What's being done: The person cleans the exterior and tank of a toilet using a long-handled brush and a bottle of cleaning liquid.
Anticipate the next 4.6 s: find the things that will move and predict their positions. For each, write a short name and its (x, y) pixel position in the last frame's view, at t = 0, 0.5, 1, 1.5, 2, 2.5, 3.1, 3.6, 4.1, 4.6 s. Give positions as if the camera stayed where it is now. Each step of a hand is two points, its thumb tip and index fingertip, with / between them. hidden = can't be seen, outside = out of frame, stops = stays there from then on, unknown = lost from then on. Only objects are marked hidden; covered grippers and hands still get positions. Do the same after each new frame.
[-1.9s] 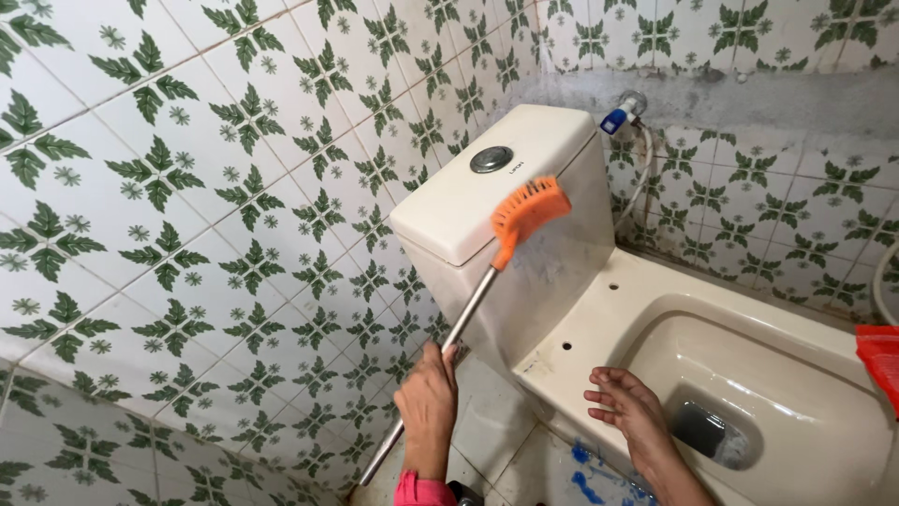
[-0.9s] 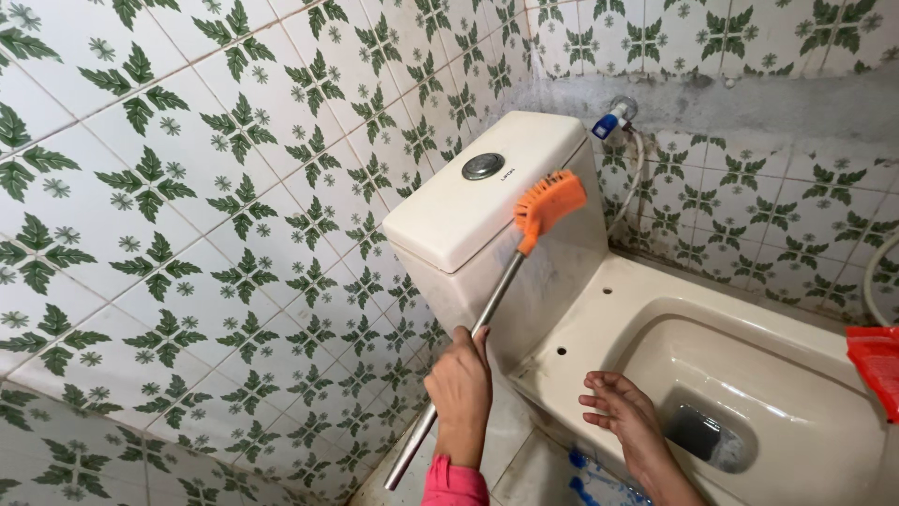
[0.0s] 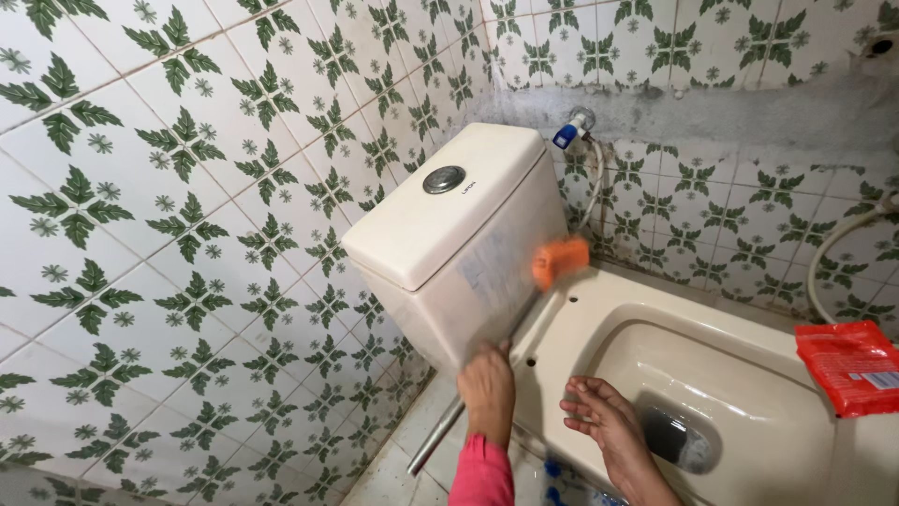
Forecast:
orange toilet brush with long metal handle: (513, 342) (522, 329) (547, 325) (538, 351) (533, 352) (538, 326) (547, 362) (507, 406) (539, 414) (516, 420)
left hand: (505, 343)/(492, 359) (515, 335)/(503, 348) (547, 330)/(534, 345) (534, 366)/(520, 381) (530, 372)/(516, 387) (530, 349)/(527, 368) (521, 378)/(513, 365) (457, 426)/(449, 412) (433, 447)/(427, 434) (434, 457)/(427, 443)
right hand: (581, 388)/(571, 384) (586, 382)/(574, 379) (590, 380)/(578, 376) (598, 374)/(586, 372) (598, 377)/(586, 374) (582, 383)/(573, 379) (553, 435)/(542, 428) (535, 474)/(535, 465) (542, 488)/(549, 470) outside/(540, 492)

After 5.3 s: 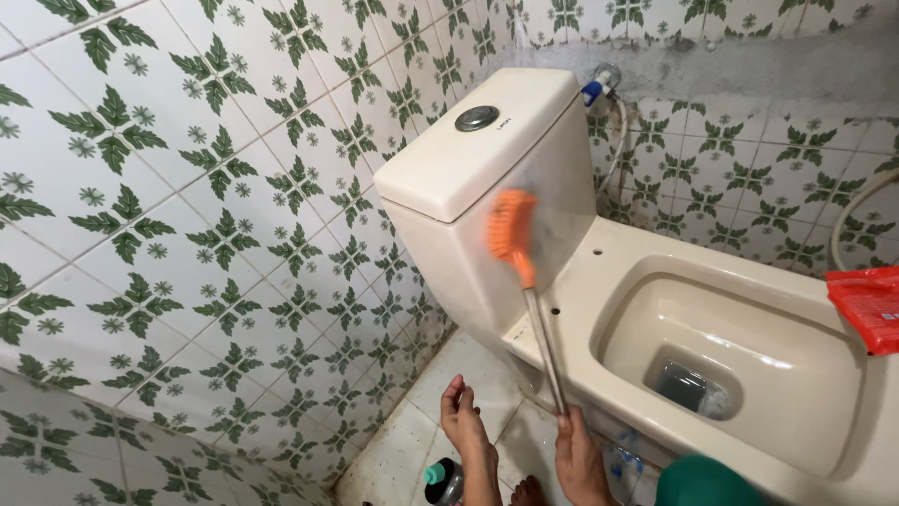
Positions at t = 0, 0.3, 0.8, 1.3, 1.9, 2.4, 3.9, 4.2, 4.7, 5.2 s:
orange toilet brush with long metal handle: (544, 347) (535, 332) (561, 302) (581, 313) (591, 253) (598, 280) (544, 357) (534, 336) (564, 297) (676, 314)
left hand: (467, 391)/(461, 379) (468, 393)/(461, 382) (483, 387)/(477, 376) (485, 386)/(479, 376) (490, 379)/(486, 370) (488, 382)/(482, 373) (453, 402)/(449, 391) (450, 405)/(445, 395) (451, 410)/(447, 402) (462, 412)/(456, 404)
right hand: (564, 417)/(558, 415) (560, 409)/(553, 407) (559, 361)/(549, 369) (572, 344)/(560, 356) (596, 309)/(583, 324) (595, 309)/(580, 320) (534, 415)/(523, 430) (534, 407)/(523, 413) (622, 379)/(616, 372) (725, 319)/(713, 297)

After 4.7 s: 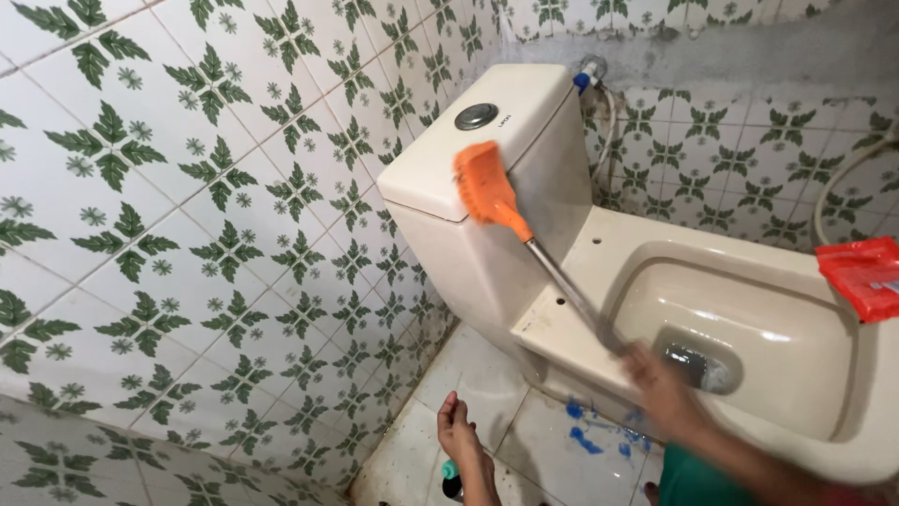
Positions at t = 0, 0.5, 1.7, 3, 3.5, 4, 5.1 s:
orange toilet brush with long metal handle: (566, 287) (674, 298) (716, 242) (583, 309) (540, 357) (507, 380) (647, 387)
left hand: (461, 404)/(456, 397) (471, 405)/(464, 397) (503, 381)/(498, 373) (464, 417)/(459, 408) (436, 442)/(431, 434) (441, 434)/(441, 427) (447, 426)/(445, 419)
right hand: (627, 362)/(620, 357) (721, 299)/(707, 279) (759, 246)/(768, 231) (576, 328)/(573, 316) (521, 386)/(522, 384) (479, 411)/(488, 412) (677, 420)/(672, 402)

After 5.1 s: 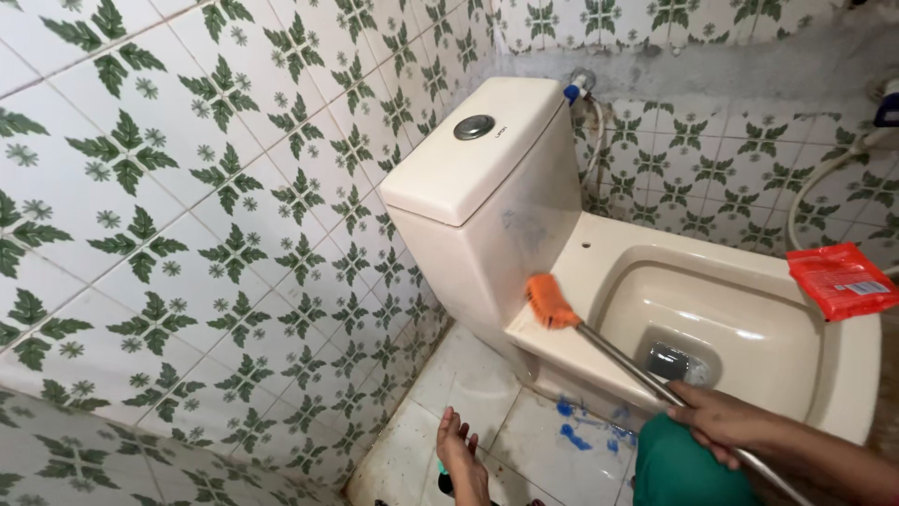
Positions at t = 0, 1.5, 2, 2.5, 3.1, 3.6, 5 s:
orange toilet brush with long metal handle: (643, 378) (644, 269) (629, 257) (647, 235) (661, 222) (661, 248) (573, 352)
left hand: (454, 417)/(451, 411) (479, 406)/(474, 396) (485, 402)/(481, 394) (483, 404)/(478, 395) (484, 401)/(480, 392) (487, 399)/(482, 390) (472, 409)/(469, 401)
right hand: (671, 408)/(667, 392) (688, 254)/(638, 262) (663, 244)/(617, 259) (688, 215)/(635, 233) (697, 222)/(649, 224) (690, 283)/(679, 278) (568, 378)/(560, 388)

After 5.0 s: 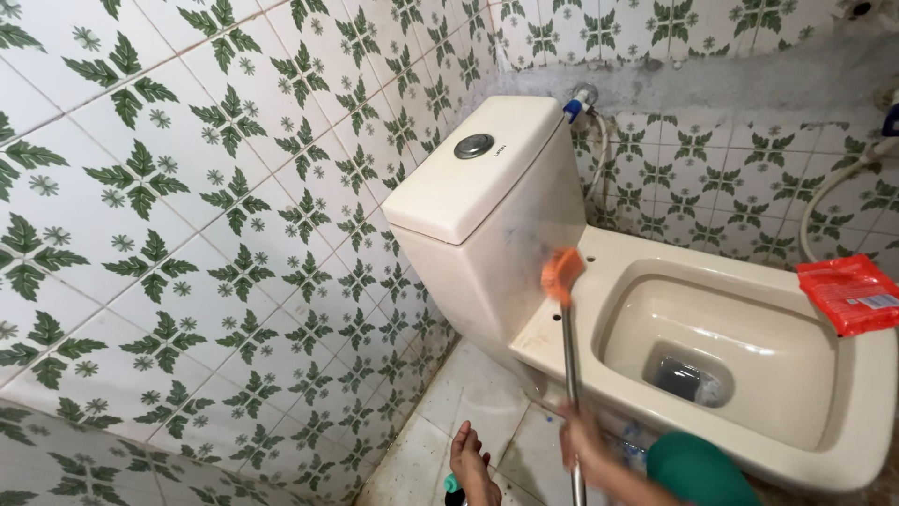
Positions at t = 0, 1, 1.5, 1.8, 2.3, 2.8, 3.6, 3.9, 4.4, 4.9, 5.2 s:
orange toilet brush with long metal handle: (572, 372) (568, 358) (573, 328) (553, 382) (556, 377) (547, 389) (562, 337) (551, 337) (588, 189) (528, 157) (563, 194)
left hand: (472, 431)/(470, 423) (470, 430)/(466, 422) (474, 430)/(469, 421) (476, 424)/(472, 415) (479, 422)/(476, 414) (476, 422)/(472, 414) (470, 427)/(466, 418) (472, 429)/(471, 423) (474, 417)/(467, 408) (476, 396)/(473, 392) (470, 400)/(470, 394)
right hand: (567, 399)/(560, 409) (561, 383)/(557, 396) (568, 352)/(558, 366) (548, 417)/(542, 427) (551, 419)/(552, 432) (552, 424)/(546, 424) (559, 367)/(548, 380) (565, 384)/(563, 383) (584, 200)/(570, 181) (516, 160)/(517, 156) (548, 199)/(536, 195)

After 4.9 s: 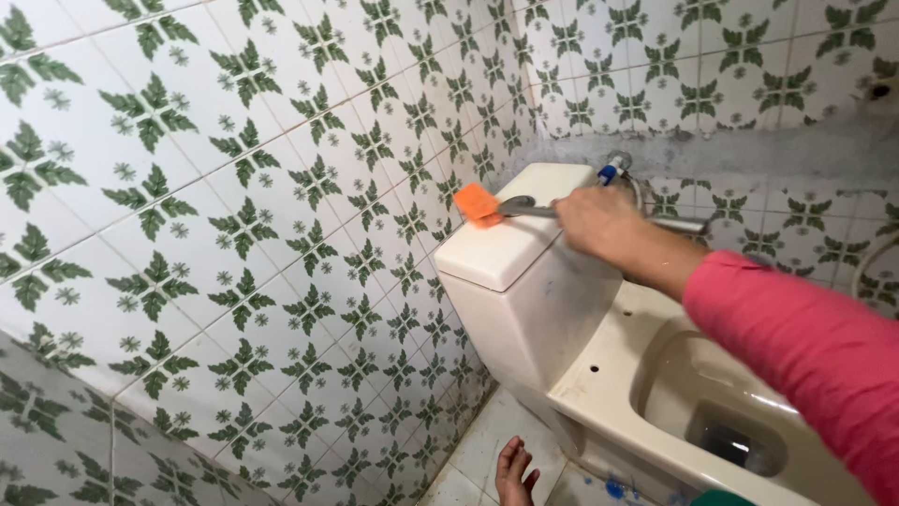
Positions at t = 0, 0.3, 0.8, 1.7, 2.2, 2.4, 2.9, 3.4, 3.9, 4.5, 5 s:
orange toilet brush with long metal handle: (573, 214) (606, 246) (565, 214) (634, 193) (675, 186) (673, 196) (652, 256) (630, 367) (620, 361) (617, 317) (629, 340)
left hand: (519, 440)/(516, 436) (513, 443)/(512, 439) (512, 442)/(510, 438) (522, 342)/(509, 320) (513, 376)/(489, 358) (512, 387)/(488, 373) (507, 394)/(489, 383) (483, 417)/(471, 409) (487, 420)/(475, 410) stops
right hand: (562, 217)/(563, 213) (592, 251)/(581, 246) (563, 225)/(560, 218) (636, 197)/(634, 194) (675, 196)/(674, 187) (676, 203)/(673, 195) (656, 271)/(634, 239) (637, 380)/(591, 360) (627, 373)/(587, 356) (649, 324)/(594, 309) (651, 346)/(602, 340)

